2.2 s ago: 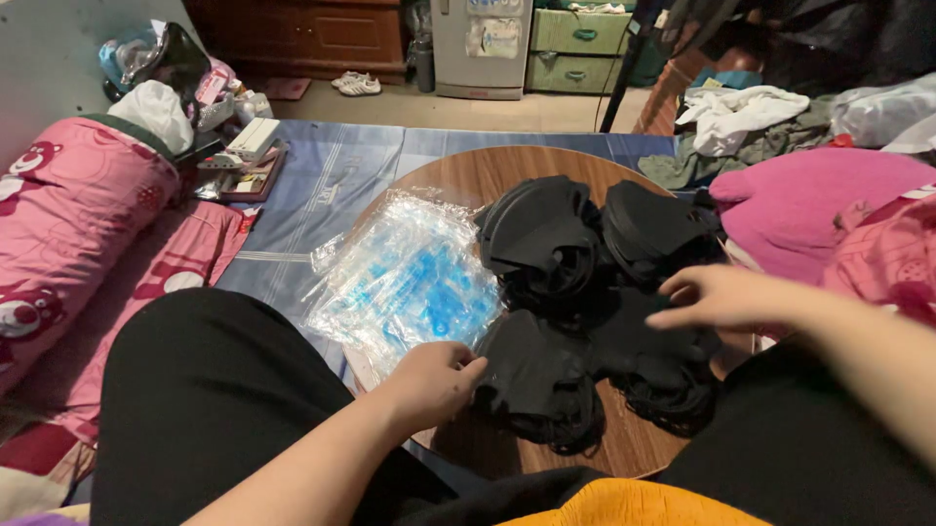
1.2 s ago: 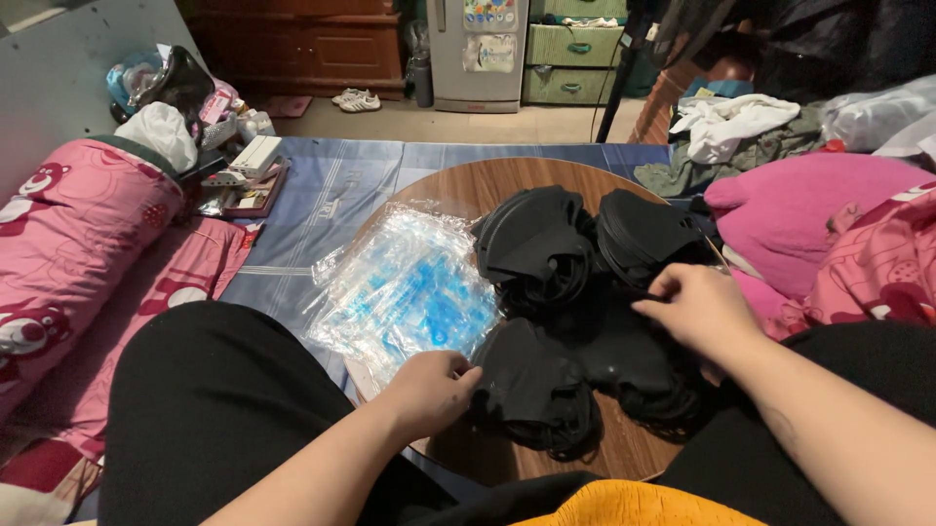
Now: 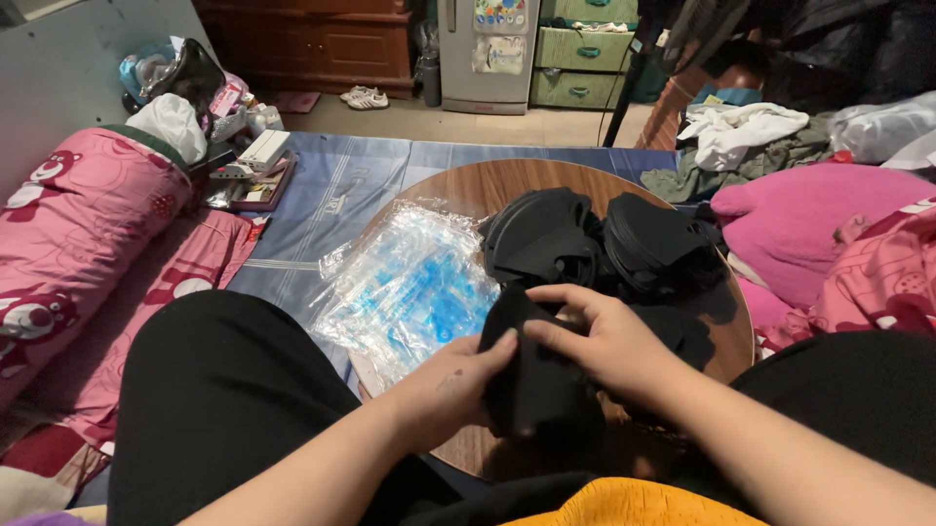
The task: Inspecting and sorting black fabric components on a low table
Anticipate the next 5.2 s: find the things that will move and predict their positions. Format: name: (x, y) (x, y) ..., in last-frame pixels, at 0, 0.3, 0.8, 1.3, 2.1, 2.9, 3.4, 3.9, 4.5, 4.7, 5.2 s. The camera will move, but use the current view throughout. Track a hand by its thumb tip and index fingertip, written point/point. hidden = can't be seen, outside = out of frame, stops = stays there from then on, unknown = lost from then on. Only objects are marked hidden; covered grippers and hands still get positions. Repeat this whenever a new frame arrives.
small stack of black fabric masks: (529, 365) (489, 323) (487, 333) (486, 334) (485, 332) (511, 337) (510, 338) (509, 338) (450, 305) (448, 305) (454, 311)
black fabric mask: (541, 234) (541, 234) (541, 234) (578, 267) (576, 275) (517, 334) (514, 335) (512, 335) hidden hidden hidden
left hand: (517, 330)/(530, 364) (457, 299)/(477, 326) (463, 306)/(477, 340) (461, 308)/(466, 346) (469, 301)/(489, 317) (497, 301)/(528, 313) (498, 306)/(525, 311) (493, 302)/(512, 330) (427, 290)/(441, 308) (420, 288)/(435, 309) (431, 290)/(437, 312)
right hand: (532, 331)/(524, 301) (568, 309)/(577, 316) (578, 280)/(584, 259) (623, 263)/(636, 270) (602, 260)/(607, 255) (532, 311)/(533, 303) (528, 314)/(530, 308) (520, 330)/(521, 314) (564, 328)/(579, 318) (613, 340)/(651, 310) (644, 365)/(676, 329)

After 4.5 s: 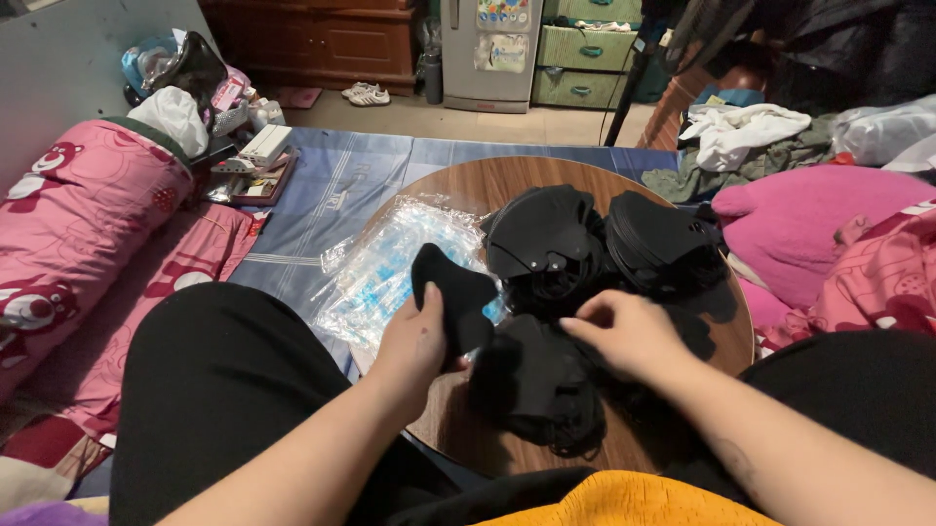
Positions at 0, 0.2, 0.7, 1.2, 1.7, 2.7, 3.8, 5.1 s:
small stack of black fabric masks: (453, 300) (451, 300) (457, 306) (466, 313) (492, 330) (526, 354) (533, 371) (488, 324)
black fabric mask: hidden (631, 345) (631, 345) (644, 301) (535, 343) (529, 352) hidden hidden
left hand: (430, 284)/(443, 303) (424, 282)/(438, 304) (434, 285)/(439, 307) (441, 293)/(467, 317) (493, 303)/(518, 329) (527, 328)/(538, 357) (524, 332)/(526, 363) (472, 293)/(476, 323)
right hand: (566, 325)/(580, 315) (614, 337)/(652, 308) (644, 363)/(677, 328) (662, 248)/(667, 238) (554, 313)/(532, 299) (535, 311)/(543, 311) (525, 323)/(510, 296) (647, 337)/(691, 304)

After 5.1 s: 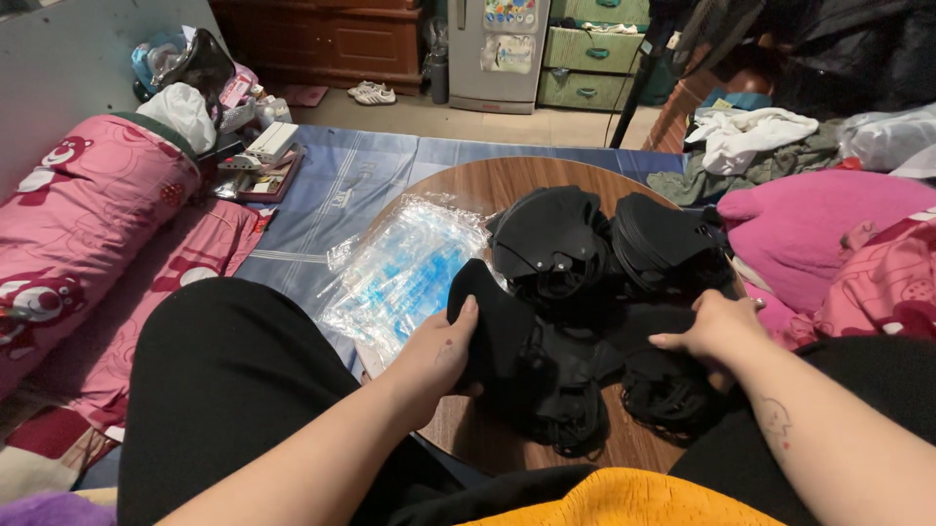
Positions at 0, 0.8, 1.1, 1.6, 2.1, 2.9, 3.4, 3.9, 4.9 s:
small stack of black fabric masks: (493, 324) (495, 326) (498, 326) (530, 356) (525, 348) (534, 366) (504, 313) (463, 298) (464, 301)
black fabric mask: (655, 333) (635, 279) (570, 326) (538, 348) (528, 344) hidden hidden hidden hidden
left hand: (478, 293)/(481, 324) (474, 296)/(495, 335) (500, 297)/(504, 330) (518, 297)/(550, 346) (522, 308)/(534, 355) (524, 319)/(524, 361) (478, 289)/(487, 325) (436, 281)/(448, 312) (441, 277)/(443, 303)
right hand: (651, 340)/(695, 308) (660, 255)/(651, 253) (578, 291)/(585, 295) (530, 310)/(545, 317) (540, 307)/(531, 286) (531, 323)/(519, 283) (565, 330)/(560, 314) (533, 383)/(563, 347) (647, 343)/(699, 313)

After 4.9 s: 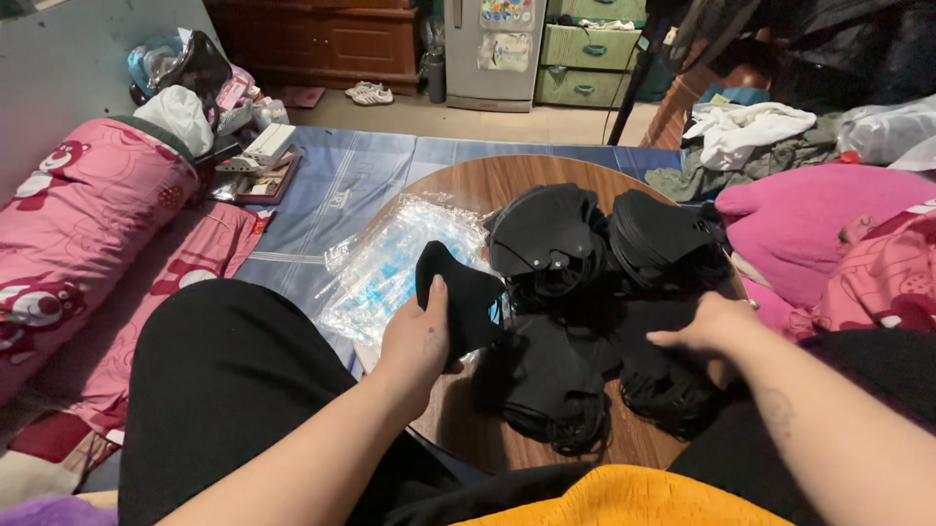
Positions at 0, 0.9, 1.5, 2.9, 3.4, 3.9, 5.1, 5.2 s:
small stack of black fabric masks: (462, 300) (472, 309) (499, 332) (532, 345) (543, 371) (527, 339) (511, 312) (512, 311)
black fabric mask: (655, 336) (657, 308) (564, 335) (535, 345) hidden hidden hidden hidden
left hand: (439, 275)/(442, 302) (447, 286)/(465, 322) (505, 299)/(530, 327) (527, 314)/(531, 344) (542, 338)/(540, 365) (517, 306)/(518, 332) (494, 265)/(506, 302) (483, 273)/(522, 308)
right hand: (646, 339)/(698, 309) (682, 262)/(690, 273) (572, 296)/(543, 287) (533, 296)/(543, 301) (530, 319)/(526, 305) (538, 313)/(566, 339) (562, 299)/(534, 359) (560, 303)/(521, 320)

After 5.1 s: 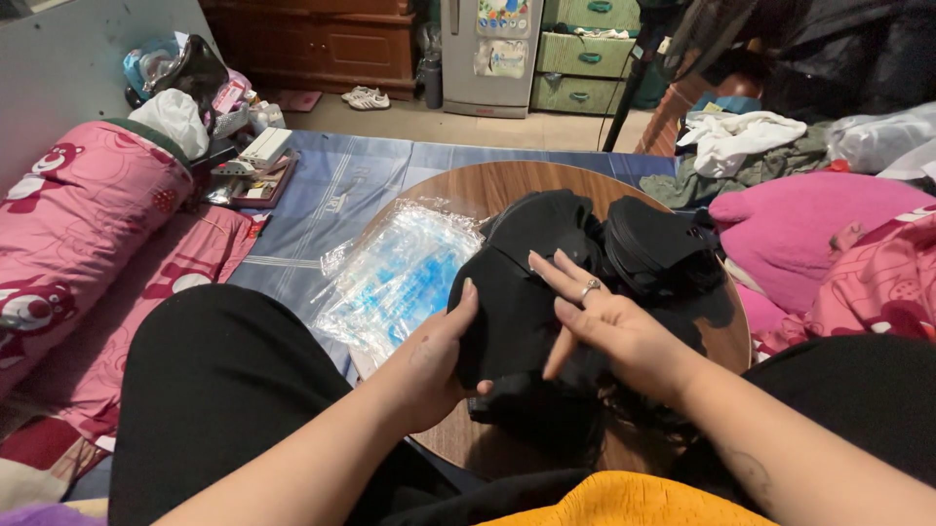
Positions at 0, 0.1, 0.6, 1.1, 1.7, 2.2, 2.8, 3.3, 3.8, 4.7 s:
small stack of black fabric masks: (507, 319) (508, 318) (503, 317) (502, 316) (507, 317) (508, 322) (509, 326) (481, 303) (453, 290) (475, 299)
black fabric mask: hidden hidden hidden hidden hidden (652, 347) (650, 342) (639, 328) (521, 454) (523, 390)
left hand: (490, 272)/(502, 308) (480, 280)/(518, 315) (473, 281)/(513, 306) (474, 279)/(516, 314) (476, 282)/(515, 309) (481, 286)/(521, 321) (486, 290)/(515, 335) (452, 273)/(482, 302) (422, 263)/(455, 282) (457, 271)/(464, 298)
right hand: (558, 306)/(530, 366) (556, 310)/(517, 327) (541, 325)/(553, 392) (536, 329)/(509, 343) (525, 355)/(557, 400) (629, 338)/(680, 325) (669, 325)/(684, 317) (660, 290)/(654, 283) (514, 436)/(503, 434) (519, 335)/(515, 326)

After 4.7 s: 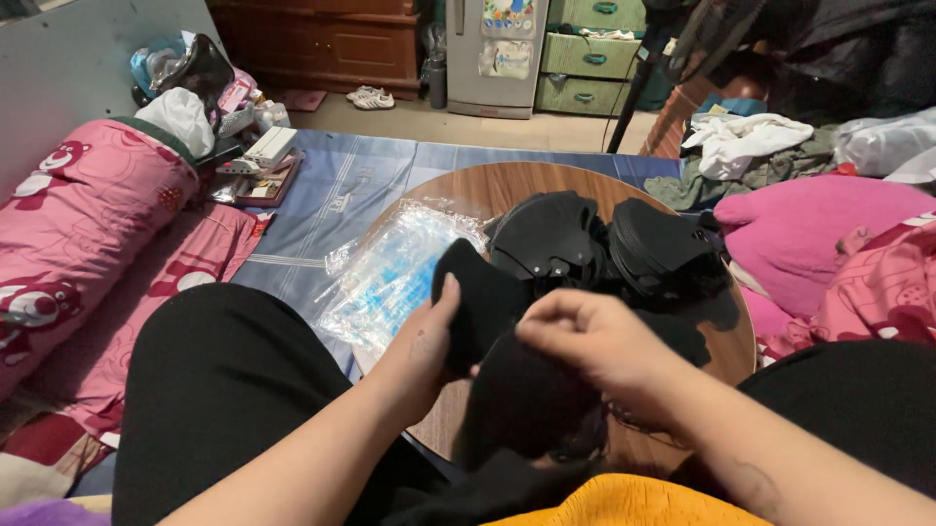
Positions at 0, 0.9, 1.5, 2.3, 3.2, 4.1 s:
small stack of black fabric masks: (480, 300) (533, 364) (528, 356) (529, 354) (494, 316) (492, 318)
black fabric mask: (526, 392) (536, 361) (528, 356) hidden hidden hidden
left hand: (462, 272)/(468, 298) (502, 296)/(551, 357) (526, 326)/(534, 349) (508, 301)/(518, 358) (459, 277)/(487, 321) (461, 278)/(486, 327)
right hand: (523, 336)/(519, 327) (542, 302)/(553, 301) (545, 309)/(535, 271) (538, 334)/(535, 272) (666, 358)/(710, 355) (686, 323)/(710, 328)

